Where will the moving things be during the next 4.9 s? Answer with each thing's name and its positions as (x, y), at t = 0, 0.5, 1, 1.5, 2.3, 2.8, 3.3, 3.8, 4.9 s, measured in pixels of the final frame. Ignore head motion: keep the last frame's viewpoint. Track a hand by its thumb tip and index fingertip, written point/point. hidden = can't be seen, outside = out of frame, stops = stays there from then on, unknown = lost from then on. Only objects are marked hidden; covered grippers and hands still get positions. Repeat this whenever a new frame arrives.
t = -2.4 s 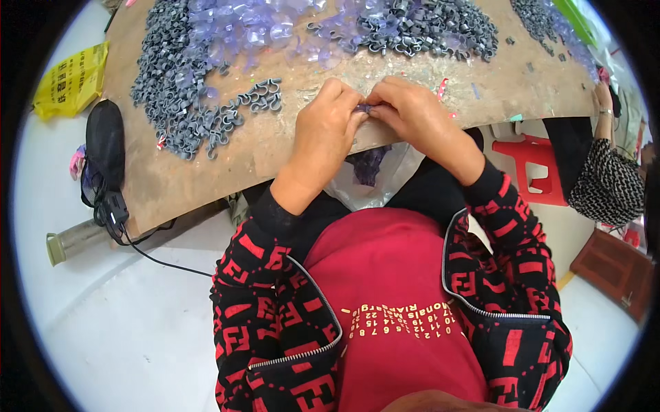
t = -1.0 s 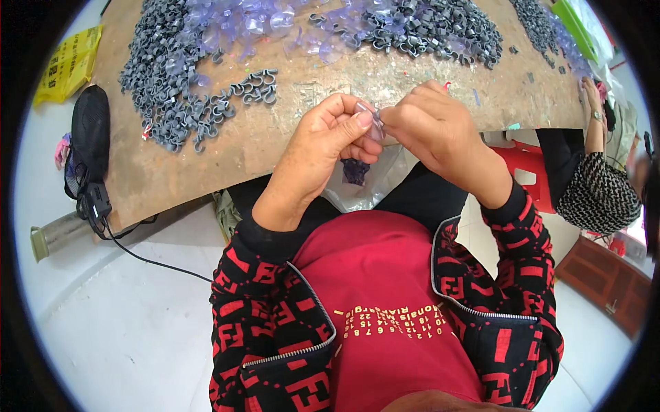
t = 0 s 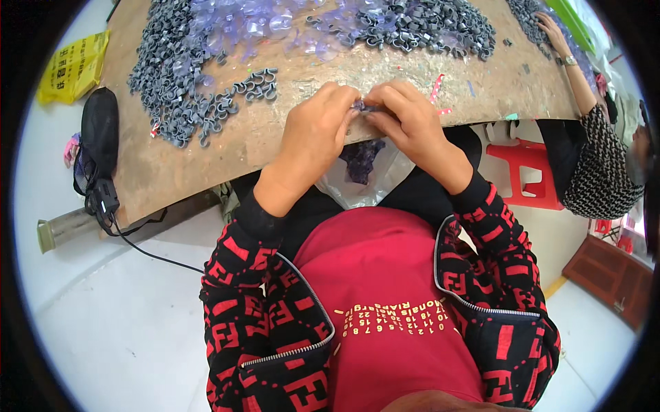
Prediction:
purple suction cup with gray clip: (361, 106) (362, 103) (358, 105) (356, 103) (350, 105) (349, 106) (371, 136) (367, 174) hidden
left hand: (354, 113)/(355, 101) (354, 108)/(356, 97) (350, 110)/(354, 98) (351, 105)/(358, 95) (346, 112)/(343, 99) (348, 116)/(345, 103) (362, 141)/(357, 111) (359, 181)/(365, 163) (335, 181)/(339, 162)
right hand: (374, 115)/(372, 101) (369, 108)/(371, 96) (365, 111)/(370, 101) (363, 106)/(365, 98) (364, 108)/(360, 96) (365, 112)/(362, 100) (387, 149)/(381, 130) (399, 143)/(393, 131) (357, 131)/(349, 121)

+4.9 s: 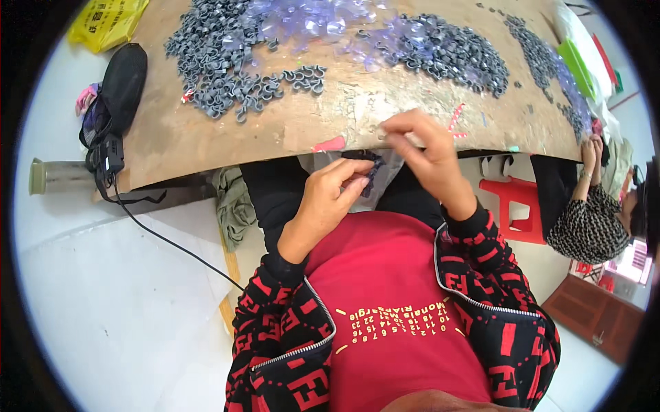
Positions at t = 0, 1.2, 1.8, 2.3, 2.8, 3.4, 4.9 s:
gray plastic clip: hidden (391, 88) (391, 88) (383, 89) (394, 92) (395, 98) (427, 105)
gray plastic clip: hidden hidden hidden hidden (394, 94) (397, 103) (373, 82)
left hand: (359, 180)/(365, 164) (328, 98)/(326, 91) (378, 108)/(377, 96) (363, 104)/(360, 96) (387, 102)/(382, 85) (383, 105)/(385, 98) (344, 62)/(355, 50)
right hand: (392, 137)/(387, 126) (416, 87)/(412, 76) (409, 91)/(403, 78) (393, 88)/(391, 80) (402, 99)/(396, 92) (404, 103)/(403, 94) (425, 113)/(422, 102)

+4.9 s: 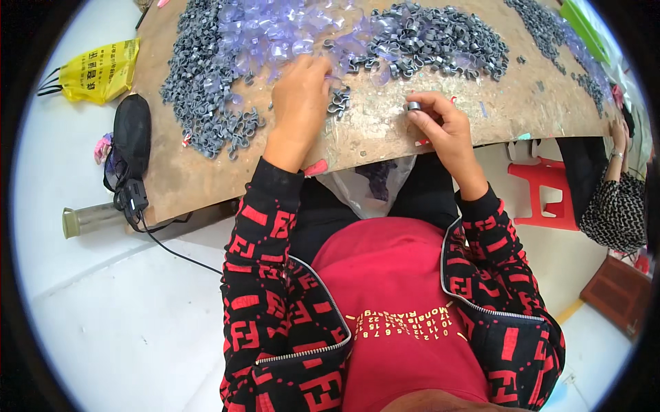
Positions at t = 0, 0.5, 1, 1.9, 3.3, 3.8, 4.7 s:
gray plastic clip: (414, 106) (393, 102) (380, 109) (383, 120) (387, 118) (385, 116) (373, 121)
translucent purple suction cup: hidden (363, 118) (366, 119) (373, 128) (372, 129) (372, 127) (361, 129)
left hand: (320, 79)/(328, 64) (353, 115)/(363, 104) (355, 119)/(360, 109) (368, 127)/(368, 119) (368, 133)/(369, 122) (365, 130)/(365, 121) (360, 130)/(364, 122)
right hand: (414, 115)/(409, 104) (403, 109)/(400, 90) (387, 115)/(387, 96) (388, 126)/(380, 111) (393, 126)/(385, 109) (393, 122)/(382, 108) (386, 128)/(378, 112)

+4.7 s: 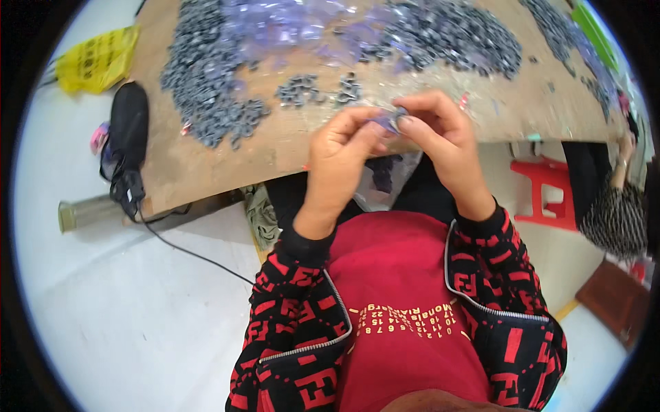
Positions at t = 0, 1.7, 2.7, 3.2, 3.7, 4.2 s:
gray plastic clip: (399, 115) (409, 124) (405, 127) (405, 121) (433, 147) (421, 178)
translucent purple suction cup: (385, 123) (394, 129) (398, 127) (397, 120) (419, 160) (411, 188)
left hand: (383, 124)/(388, 115) (390, 145)/(390, 115) (397, 133)/(396, 122) (395, 126)/(396, 115) (415, 180)/(415, 146) (401, 178)/(406, 181)
right hand: (411, 125)/(404, 106) (410, 128)/(408, 114) (412, 131)/(410, 119) (414, 127)/(410, 113) (432, 155)/(423, 137) (425, 186)/(425, 168)

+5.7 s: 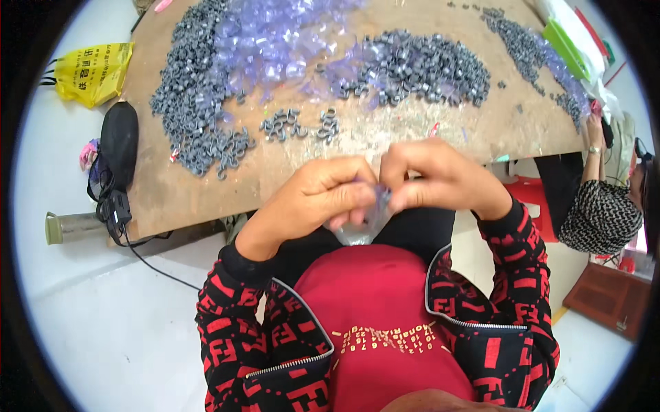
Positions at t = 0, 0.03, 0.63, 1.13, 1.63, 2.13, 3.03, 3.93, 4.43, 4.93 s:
gray plastic clip: (385, 193) (384, 201) (395, 213) (395, 206) (378, 155) (382, 143) (376, 154) hidden hidden hidden
translucent purple suction cup: (375, 197) (374, 205) (385, 214) (386, 207) (363, 156) (369, 146) (366, 155) hidden hidden hidden
gray plastic clip: (326, 133) (326, 133) (326, 133) (326, 133) (326, 133) (326, 133) (326, 133) (326, 133) (325, 131) (375, 125)
translucent purple suction cup: hidden hidden hidden hidden hidden hidden hidden hidden (281, 144) (346, 140)
left hand: (372, 193)/(369, 203) (371, 198)/(369, 209) (378, 215)/(377, 210) (379, 210)/(373, 201) (364, 173)/(374, 151) (366, 160)/(365, 132) (360, 164)/(366, 146) (343, 163)/(341, 140) (279, 151)/(279, 144) (333, 139)/(334, 131)
right hand: (392, 216)/(402, 193) (392, 227)/(405, 201) (403, 227)/(408, 212) (403, 224)/(414, 202) (390, 167)/(399, 155) (385, 150)/(385, 135) (379, 159)/(376, 146) (378, 122)/(374, 113) (329, 139)/(324, 128) (375, 132)/(378, 122)

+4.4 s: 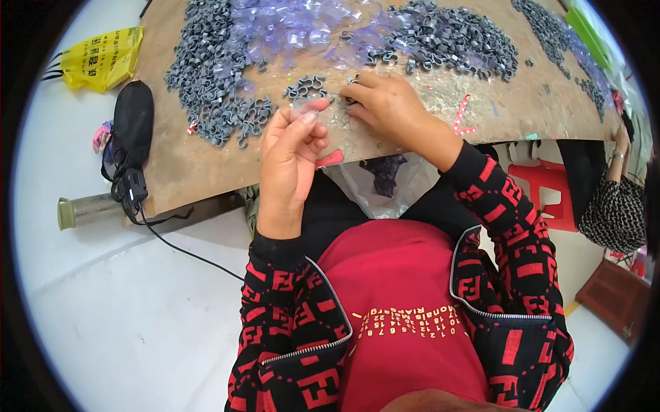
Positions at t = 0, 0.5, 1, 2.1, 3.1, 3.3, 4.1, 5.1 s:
gray plastic clip: (351, 98) (403, 91) (409, 103) (413, 120) (424, 120) (421, 122) (417, 141) (396, 116)
translucent purple suction cup: (305, 108) (373, 105) (393, 112) (399, 124) (410, 129) (404, 129) (404, 145) (384, 123)
left hand: (304, 115)/(303, 108) (360, 103)/(361, 96) (384, 113)/(383, 104) (395, 118)/(398, 113) (403, 126)/(406, 125) (398, 126)/(402, 127) (402, 135)/(399, 148) (382, 130)/(387, 105)
right hand: (354, 106)/(349, 94) (403, 99)/(405, 89) (415, 103)/(408, 92) (418, 132)/(416, 114) (428, 129)/(424, 116) (423, 130)/(419, 108) (425, 144)/(413, 127) (399, 122)/(397, 109)

